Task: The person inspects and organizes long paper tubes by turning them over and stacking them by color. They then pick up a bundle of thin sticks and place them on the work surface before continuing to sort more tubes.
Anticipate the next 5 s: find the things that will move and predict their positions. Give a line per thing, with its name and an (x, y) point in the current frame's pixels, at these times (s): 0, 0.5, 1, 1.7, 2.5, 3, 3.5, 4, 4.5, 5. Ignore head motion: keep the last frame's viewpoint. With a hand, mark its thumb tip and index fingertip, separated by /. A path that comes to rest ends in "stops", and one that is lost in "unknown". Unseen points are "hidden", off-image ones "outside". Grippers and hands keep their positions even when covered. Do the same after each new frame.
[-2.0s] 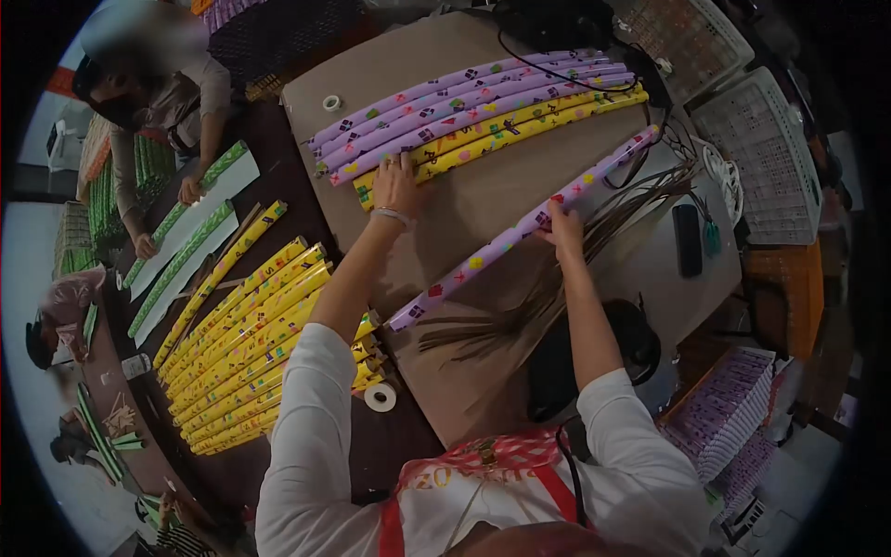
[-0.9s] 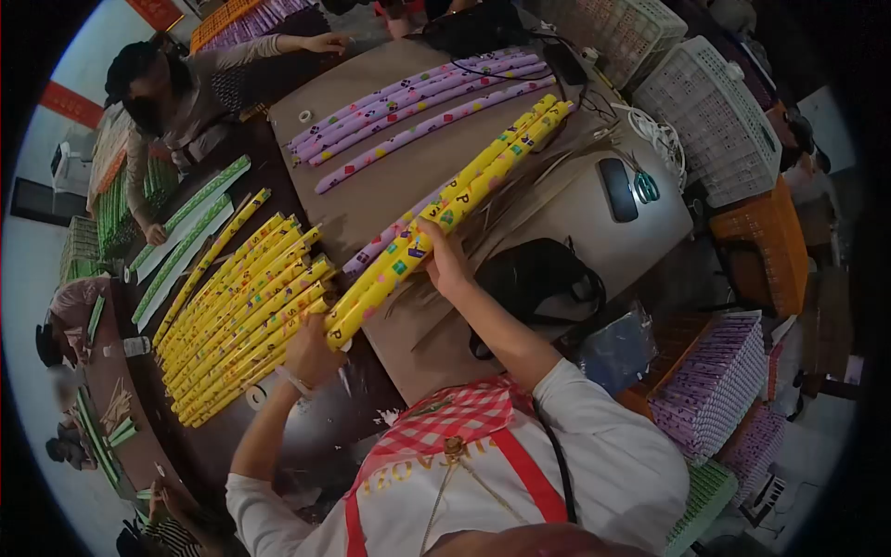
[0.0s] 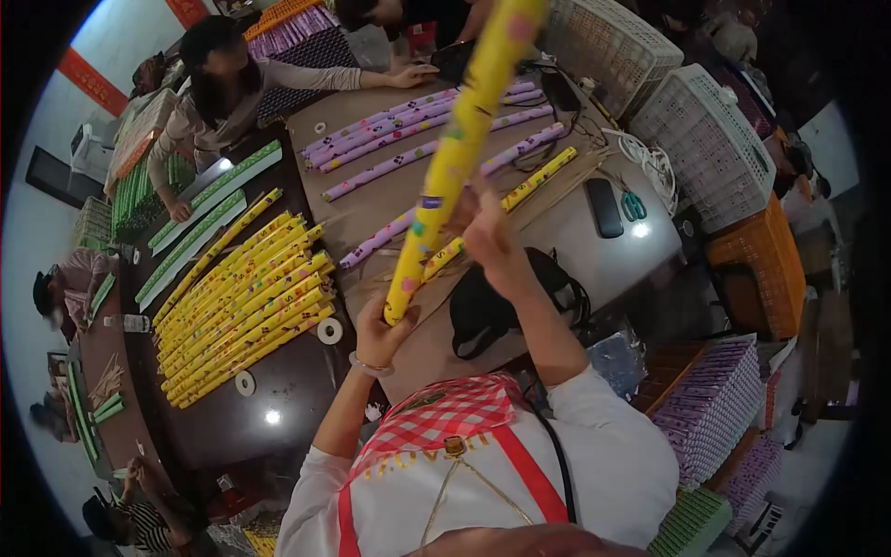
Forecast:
yellow patterned paper tube: (457, 153) (214, 376) (295, 363) (297, 384) (307, 377) (311, 374) (317, 376) (286, 380) (278, 379) (278, 377)
left hand: (410, 312)/(399, 300) (334, 346)/(311, 297) (282, 367)/(286, 350) (302, 377)/(310, 370) (290, 377)/(297, 374) (288, 374)/(296, 374) (282, 373)/(290, 374) (292, 375)/(290, 373) (329, 369)/(328, 365) (338, 370)/(329, 363)
right hand: (461, 240)/(456, 183) (380, 332)/(377, 297) (423, 309)/(412, 284) (408, 342)/(396, 319) (382, 350)/(388, 350) (383, 350)/(390, 356) (376, 347)/(390, 365) (396, 369)/(389, 361) stops

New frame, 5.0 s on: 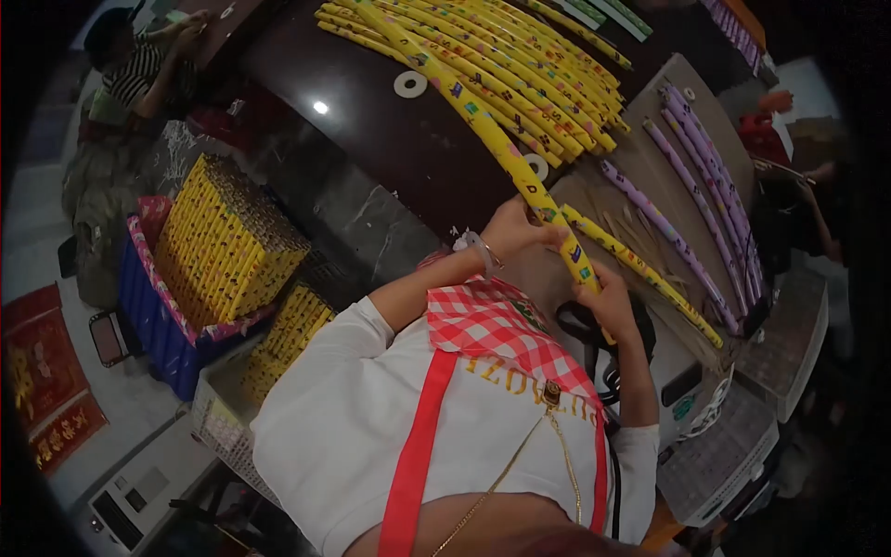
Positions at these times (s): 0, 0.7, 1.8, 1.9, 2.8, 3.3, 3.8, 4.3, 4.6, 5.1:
yellow patterned paper tube: (498, 145) (506, 137) (506, 143) (497, 126) (451, 48) (439, 47) (481, 56) (521, 72) (518, 64) hidden
yellow patterned paper tube: (647, 273) (647, 273) (647, 273) (647, 273) (647, 273) (647, 273) (647, 273) (647, 273) (656, 285) (669, 302)
left hand: (562, 230)/(551, 207) (482, 116)/(480, 110) (431, 70)/(446, 75) (409, 60)/(429, 63) (412, 17)/(419, 22) (396, 14)/(405, 6) (435, 23)/(415, 5) (454, 31)/(445, 13) (453, 33)/(439, 13) (631, 208)/(622, 211)
right hand: (577, 289)/(577, 267) (596, 315)/(597, 294) (599, 336)/(601, 318) (605, 309)/(611, 290) (561, 114)/(561, 89) (548, 118)/(543, 87) (541, 104)/(546, 84) (643, 238)/(649, 248) (646, 262)/(653, 287) (667, 303)/(661, 302)

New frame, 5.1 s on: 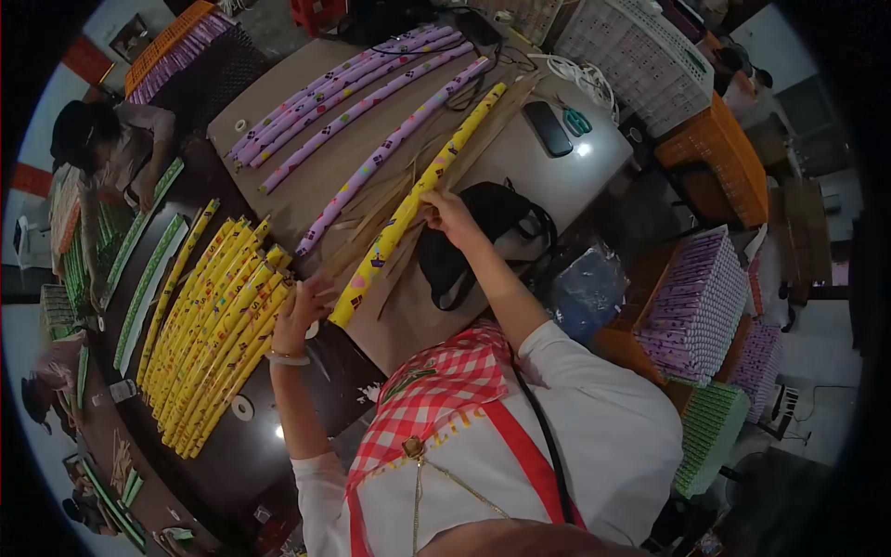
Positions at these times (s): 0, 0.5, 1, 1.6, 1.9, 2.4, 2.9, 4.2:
yellow patterned paper tube: (423, 192) (448, 180) (375, 156) (234, 312) (230, 345) (276, 358) (295, 372) (290, 380)
left hand: (303, 285)/(317, 276) (394, 330)/(372, 307) (365, 321)/(336, 315) (254, 306)/(249, 286) (243, 331)/(243, 322) (227, 384)/(230, 370) (221, 436)/(224, 413) (235, 434)/(234, 421)
right hand: (423, 196)/(425, 201) (435, 210)/(414, 198) (353, 252)/(346, 235) (371, 325)/(344, 331) (378, 321)/(367, 303) (406, 277)/(388, 263) (420, 273)/(402, 263) (416, 265)/(395, 259)

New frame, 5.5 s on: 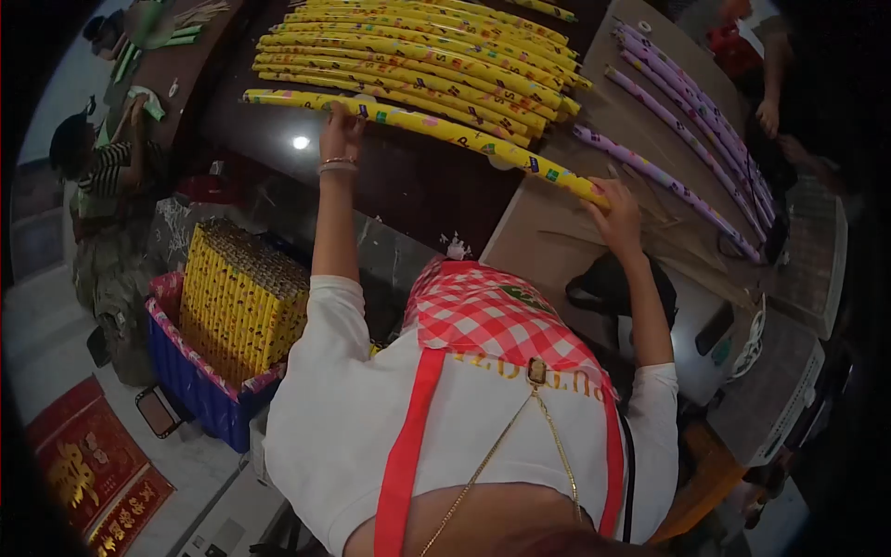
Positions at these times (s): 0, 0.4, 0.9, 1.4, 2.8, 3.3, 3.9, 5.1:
yellow patterned paper tube: (439, 130) (421, 38) (470, 50) (450, 53) hidden hidden hidden (416, 50)
purple patterned paper tube: (675, 188) (675, 188) (675, 188) (678, 189) (685, 222) stops
black bag with strap: (624, 290) (624, 290) (624, 290) (624, 290) (624, 290) (630, 284) (650, 202) (633, 126)
left hand: (332, 103)/(344, 102) (355, 35)/(332, 37) (394, 48)/(371, 33) (406, 48)/(361, 40) (412, 262)/(409, 253) (403, 205)/(407, 197) (402, 184)/(407, 180) (402, 73)/(408, 19)
right hand: (587, 204)/(593, 181) (548, 86)/(553, 70) (592, 98)/(595, 97) (671, 174)/(658, 185) (629, 196)/(652, 200) (634, 268)/(651, 288) (665, 205)/(662, 199) (609, 89)/(606, 85)

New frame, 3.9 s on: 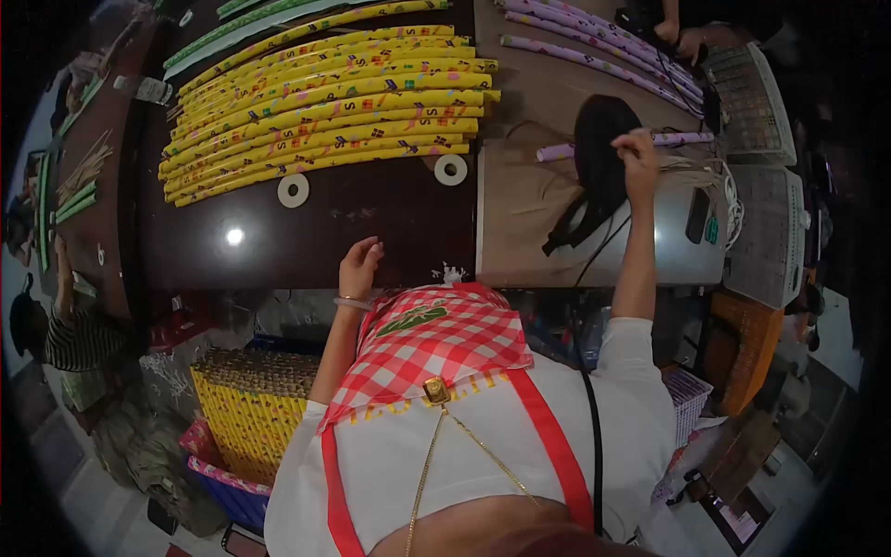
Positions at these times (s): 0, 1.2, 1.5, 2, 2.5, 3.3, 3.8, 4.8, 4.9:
yellow patterned paper tube: hidden (321, 92) (319, 93) (325, 92) (333, 90) (333, 89) (316, 96) (295, 159) (292, 169)
yellow patterned paper tube: hidden (321, 109) (320, 110) (324, 109) (332, 108) (332, 107) (317, 114) (295, 181) (292, 190)
black bag with strap: (603, 150) (551, 82) stops
left hand: (375, 246)/(376, 240) (318, 139)/(297, 81) (321, 131)/(298, 85) (316, 124)/(297, 87) (321, 121)/(331, 93) (326, 118)/(339, 98) (327, 118)/(328, 93) (198, 174)/(211, 150) (192, 187)/(203, 166)
right hand: (621, 151)/(617, 148) (519, 61)/(511, 57) (508, 59)/(498, 54) (509, 80)/(495, 88) (499, 75)/(484, 83) (488, 81)/(482, 89) (484, 78)/(473, 81) (577, 121)/(576, 123) (569, 110)/(587, 102)

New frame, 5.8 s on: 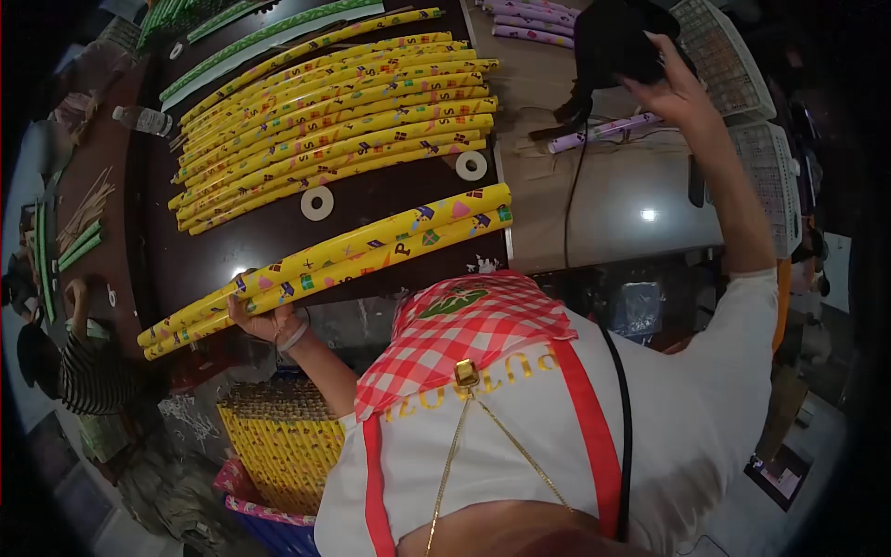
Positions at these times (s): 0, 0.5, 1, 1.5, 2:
yellow patterned paper tube: (327, 253) (335, 268) (329, 283) (336, 287) (344, 277)
yellow patterned paper tube: (333, 273) (342, 288) (338, 304) (346, 308) (354, 299)
black bag with strap: (622, 42) (540, 90) (533, 82) (517, 78) (539, 82)
left hand: (229, 302)/(232, 285) (236, 318)/(238, 300) (237, 344)/(240, 327) (235, 360)/(239, 341) (230, 356)/(233, 339)
right hand: (643, 33)/(632, 43) (553, 52)/(536, 75) (540, 37)/(523, 57) (525, 35)/(511, 53) (519, 64)/(532, 58)

